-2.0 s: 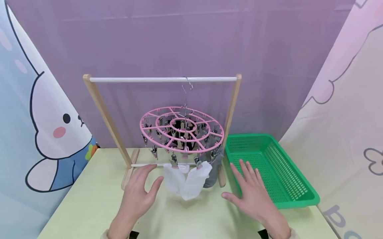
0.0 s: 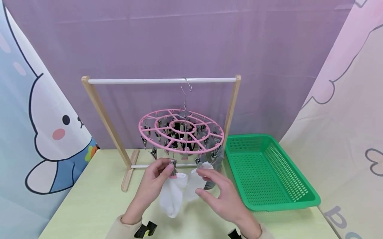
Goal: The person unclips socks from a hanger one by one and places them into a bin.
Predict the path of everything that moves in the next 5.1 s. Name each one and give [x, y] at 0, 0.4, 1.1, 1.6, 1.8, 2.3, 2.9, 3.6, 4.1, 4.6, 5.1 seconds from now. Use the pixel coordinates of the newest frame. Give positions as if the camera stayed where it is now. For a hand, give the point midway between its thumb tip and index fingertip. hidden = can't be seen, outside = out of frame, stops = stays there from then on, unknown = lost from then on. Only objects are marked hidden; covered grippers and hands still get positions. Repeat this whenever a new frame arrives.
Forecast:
white sock: [172, 195] [175, 194] [181, 196] [184, 194] [182, 194] [189, 193] [198, 190] [217, 179] [231, 169] [245, 164] [260, 162]
left hand: [173, 165] [175, 165] [180, 166] [180, 166] [181, 167] [178, 164] [171, 160] [164, 157] [161, 155] [156, 154] [156, 153]
right hand: [196, 181] [189, 179] [188, 178] [188, 177] [188, 177] [188, 183] [200, 179] [223, 167] [240, 158] [256, 151] [270, 151]

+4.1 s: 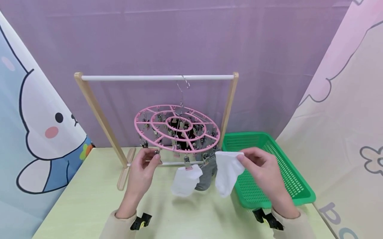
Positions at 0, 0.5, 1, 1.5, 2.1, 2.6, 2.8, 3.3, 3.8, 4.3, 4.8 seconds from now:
white sock: [227, 171] [241, 168] [257, 164] [258, 174] [257, 192] stops
white sock: [186, 181] [186, 181] [186, 181] [186, 181] [186, 181] [186, 181] [186, 181] [186, 181] [195, 180] [194, 181] [193, 183]
left hand: [157, 154] [152, 152] [151, 152] [152, 152] [151, 153] [154, 155] [156, 155] [165, 159] [180, 173] [187, 168] [190, 162]
right hand: [237, 156] [253, 149] [267, 149] [265, 160] [264, 166] [242, 164] [232, 164] [214, 164] [207, 166] [203, 167] [199, 169]

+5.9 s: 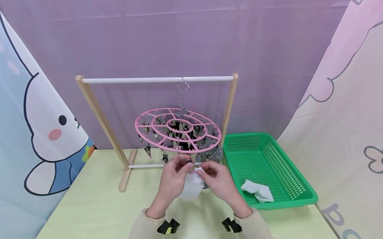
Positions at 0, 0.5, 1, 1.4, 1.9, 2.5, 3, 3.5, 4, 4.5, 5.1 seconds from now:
white sock: [193, 185] [195, 191] [210, 191] [221, 187] [286, 180] [277, 171] [273, 178] [272, 190] stops
left hand: [192, 163] [191, 163] [188, 163] [186, 161] [182, 160] [173, 158] [169, 157] [166, 157] [165, 157] [168, 158] [169, 158]
right hand: [196, 171] [199, 176] [212, 175] [224, 168] [246, 157] [266, 151] [264, 161] [258, 166] [237, 168] [220, 168] [202, 173]

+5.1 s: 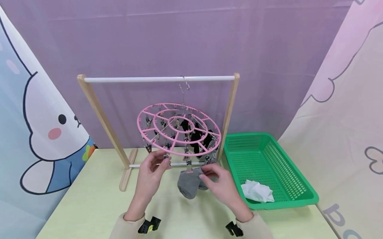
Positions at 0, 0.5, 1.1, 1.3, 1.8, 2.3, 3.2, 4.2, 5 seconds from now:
gray sock: [189, 183] [186, 183] [187, 185] [188, 186] [187, 189] [186, 188] [206, 189] [246, 173] [269, 176]
left hand: [167, 156] [162, 156] [176, 164] [184, 163] [185, 165] [185, 166] [179, 164] [164, 160] [154, 157]
right hand: [198, 174] [195, 177] [194, 178] [193, 179] [192, 180] [191, 180] [207, 178] [252, 159] [270, 162]

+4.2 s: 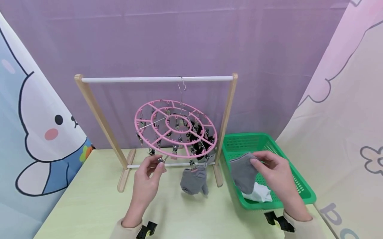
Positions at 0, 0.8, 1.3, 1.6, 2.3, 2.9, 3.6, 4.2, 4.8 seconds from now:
gray sock: [244, 173] [267, 176] [258, 186] stops
gray sock: [192, 181] [192, 181] [192, 181] [192, 181] [192, 181] [192, 181] [184, 184] [183, 185] [184, 187]
left hand: [162, 160] [151, 158] [149, 157] [149, 157] [149, 157] [150, 158] [151, 159] [155, 163] [178, 166]
right hand: [250, 159] [268, 162] [260, 174] [254, 169] [230, 165] [204, 173] [188, 179] stops

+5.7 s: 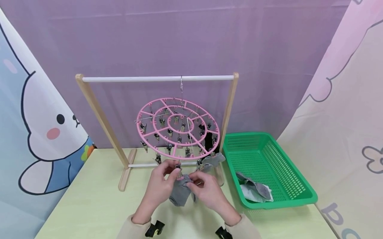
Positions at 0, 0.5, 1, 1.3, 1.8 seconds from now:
gray sock: [180, 191] [183, 194] [188, 195] [197, 191] [211, 182]
left hand: [180, 168] [178, 167] [173, 163] [170, 162] [165, 161]
right hand: [185, 181] [185, 185] [192, 186] [200, 181] [217, 171]

